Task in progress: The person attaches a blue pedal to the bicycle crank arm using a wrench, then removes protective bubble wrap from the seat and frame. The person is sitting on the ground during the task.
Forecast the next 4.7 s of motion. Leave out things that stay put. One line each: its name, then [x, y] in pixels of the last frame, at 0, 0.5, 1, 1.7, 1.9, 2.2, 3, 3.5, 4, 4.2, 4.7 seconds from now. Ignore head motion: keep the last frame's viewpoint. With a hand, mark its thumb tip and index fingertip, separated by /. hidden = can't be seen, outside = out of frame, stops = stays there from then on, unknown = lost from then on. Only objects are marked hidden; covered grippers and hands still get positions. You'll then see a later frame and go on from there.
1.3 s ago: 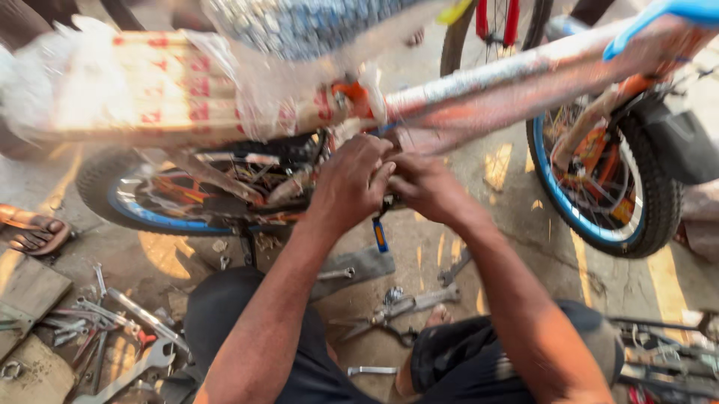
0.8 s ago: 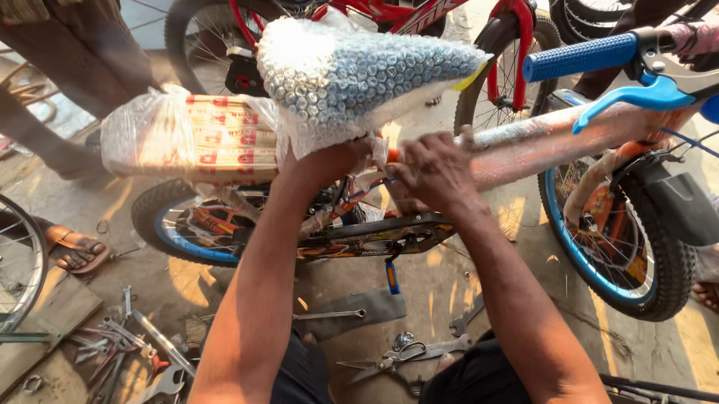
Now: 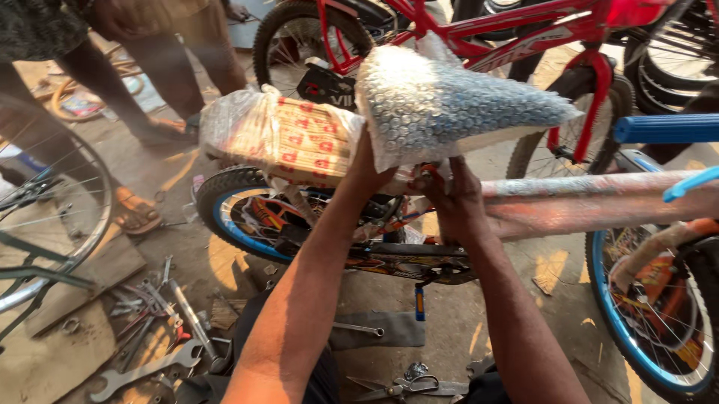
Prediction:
scrap of white plastic wrap: [443, 171] [446, 172] [442, 173] [447, 173] [450, 171] [446, 173] [439, 178] [445, 168] [447, 169] [448, 168] [461, 160]
left hand: [409, 153]/[386, 108] [424, 174]/[422, 166] [425, 183]/[426, 173] [427, 173]/[425, 162] [429, 172]/[428, 160] [430, 168]/[430, 156] [424, 164]/[422, 157] [425, 171]/[423, 169] [431, 162]/[432, 166] [426, 164]/[421, 160] [439, 204]/[430, 169]
right hand: [417, 179]/[425, 151] [424, 186]/[444, 168] [426, 190]/[442, 168] [423, 184]/[442, 165] [436, 172]/[460, 155] [438, 176]/[438, 171] [435, 195]/[446, 173] [433, 182]/[440, 179] [433, 182]/[453, 188] [437, 184]/[456, 190] [463, 185]/[472, 186]

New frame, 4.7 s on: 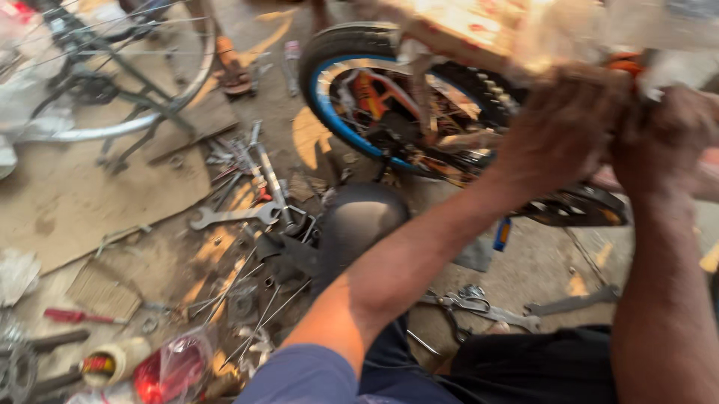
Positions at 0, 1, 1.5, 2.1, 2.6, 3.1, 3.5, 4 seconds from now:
scrap of white plastic wrap: [663, 72] [669, 97] outside [582, 183] hidden hidden hidden hidden
left hand: [604, 130]/[619, 76] [607, 129]/[625, 77] [593, 118]/[620, 74] [581, 118]/[614, 74] [581, 122]/[613, 73] [585, 121]/[613, 71] [581, 123]/[610, 73] [576, 118]/[611, 71]
right hand: [636, 111]/[647, 115] [646, 98]/[651, 89] outside [652, 132]/[676, 105] [623, 133]/[651, 105] [622, 131]/[647, 104] [640, 124]/[671, 96] outside

